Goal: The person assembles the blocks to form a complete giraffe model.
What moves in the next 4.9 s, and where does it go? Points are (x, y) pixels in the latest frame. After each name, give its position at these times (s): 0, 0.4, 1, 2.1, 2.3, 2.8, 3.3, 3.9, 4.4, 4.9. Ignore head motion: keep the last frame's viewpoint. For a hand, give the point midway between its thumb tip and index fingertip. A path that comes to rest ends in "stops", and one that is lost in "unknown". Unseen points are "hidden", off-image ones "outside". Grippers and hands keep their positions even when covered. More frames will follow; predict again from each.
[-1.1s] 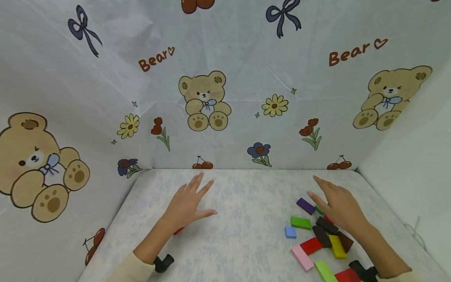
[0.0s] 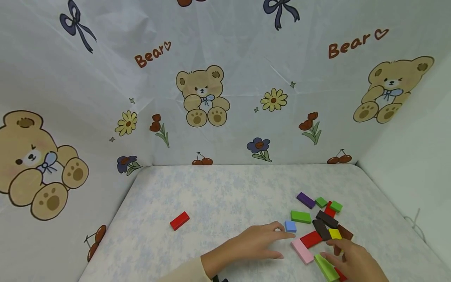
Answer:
pink rectangular block: (302, 251) (302, 251) (300, 252) (252, 231) (237, 226) (223, 223) (222, 220) stops
light lime-green rectangular block: (326, 267) (325, 266) (322, 265) (300, 253) (281, 245) (249, 238) (238, 232) (238, 230) (235, 230) (230, 230)
left hand: (293, 249) (300, 249) (300, 253) (253, 233) (239, 228) (225, 225) (225, 222) (224, 218) stops
right hand: (327, 255) (325, 268) (319, 270) (303, 260) (285, 253) (253, 243) (241, 235) (246, 233) (242, 233) (237, 232)

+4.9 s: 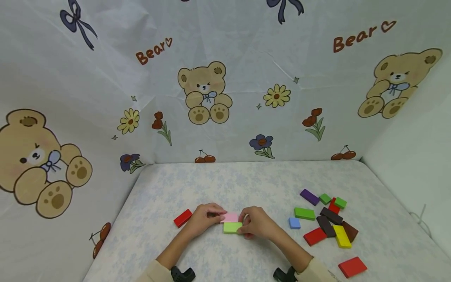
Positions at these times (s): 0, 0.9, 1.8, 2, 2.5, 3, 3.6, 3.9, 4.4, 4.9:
purple rectangular block: (309, 197) (309, 197) hidden hidden (310, 196) (307, 197) (305, 198) (290, 198) (264, 211) (256, 217)
right hand: (241, 230) (241, 231) (280, 191) (292, 189) (310, 192) (310, 197) (309, 201) (294, 202) (267, 214) (260, 219)

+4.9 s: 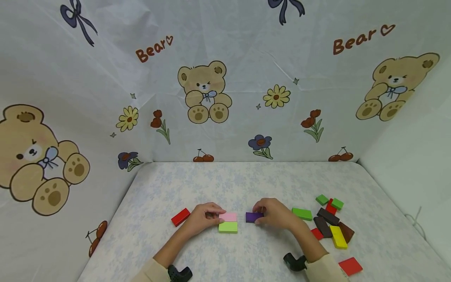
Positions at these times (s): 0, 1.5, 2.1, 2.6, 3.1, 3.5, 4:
purple rectangular block: (254, 217) (245, 218) stops
right hand: (258, 219) (253, 220) (263, 209) (292, 208) (301, 216) stops

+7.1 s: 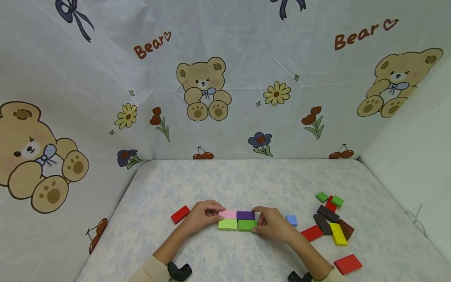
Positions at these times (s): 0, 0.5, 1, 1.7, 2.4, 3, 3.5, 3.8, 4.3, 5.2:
right hand: (254, 222) (253, 223) (262, 214) (327, 213) (347, 234) (353, 236) (350, 236) (346, 236) (344, 229) (332, 220)

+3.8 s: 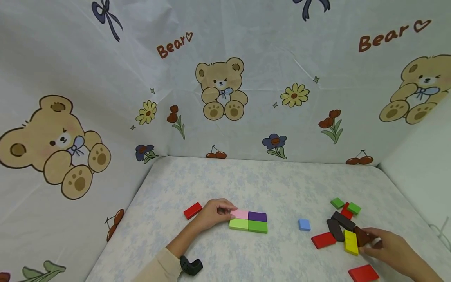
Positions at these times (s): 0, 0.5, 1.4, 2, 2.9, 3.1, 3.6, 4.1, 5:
black rectangular block: (343, 221) (343, 221) (339, 218) (337, 214) (272, 248) (266, 250) (260, 251) (250, 249) (234, 241)
right hand: (363, 244) (361, 237) (348, 227) (347, 222) (279, 257) (274, 259) (266, 256) (254, 255) (238, 251)

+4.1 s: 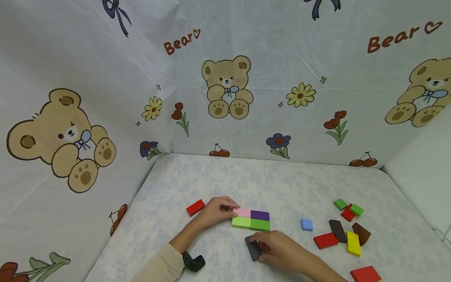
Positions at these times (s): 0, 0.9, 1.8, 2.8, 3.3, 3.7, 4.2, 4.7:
black rectangular block: (253, 248) (237, 239) stops
red rectangular block: (326, 240) (326, 240) (326, 240) (325, 241) (324, 242) (323, 243) (314, 248) (292, 254)
right hand: (257, 254) (241, 249) (245, 245) (322, 241) (322, 249) (324, 248) (314, 255) (294, 261)

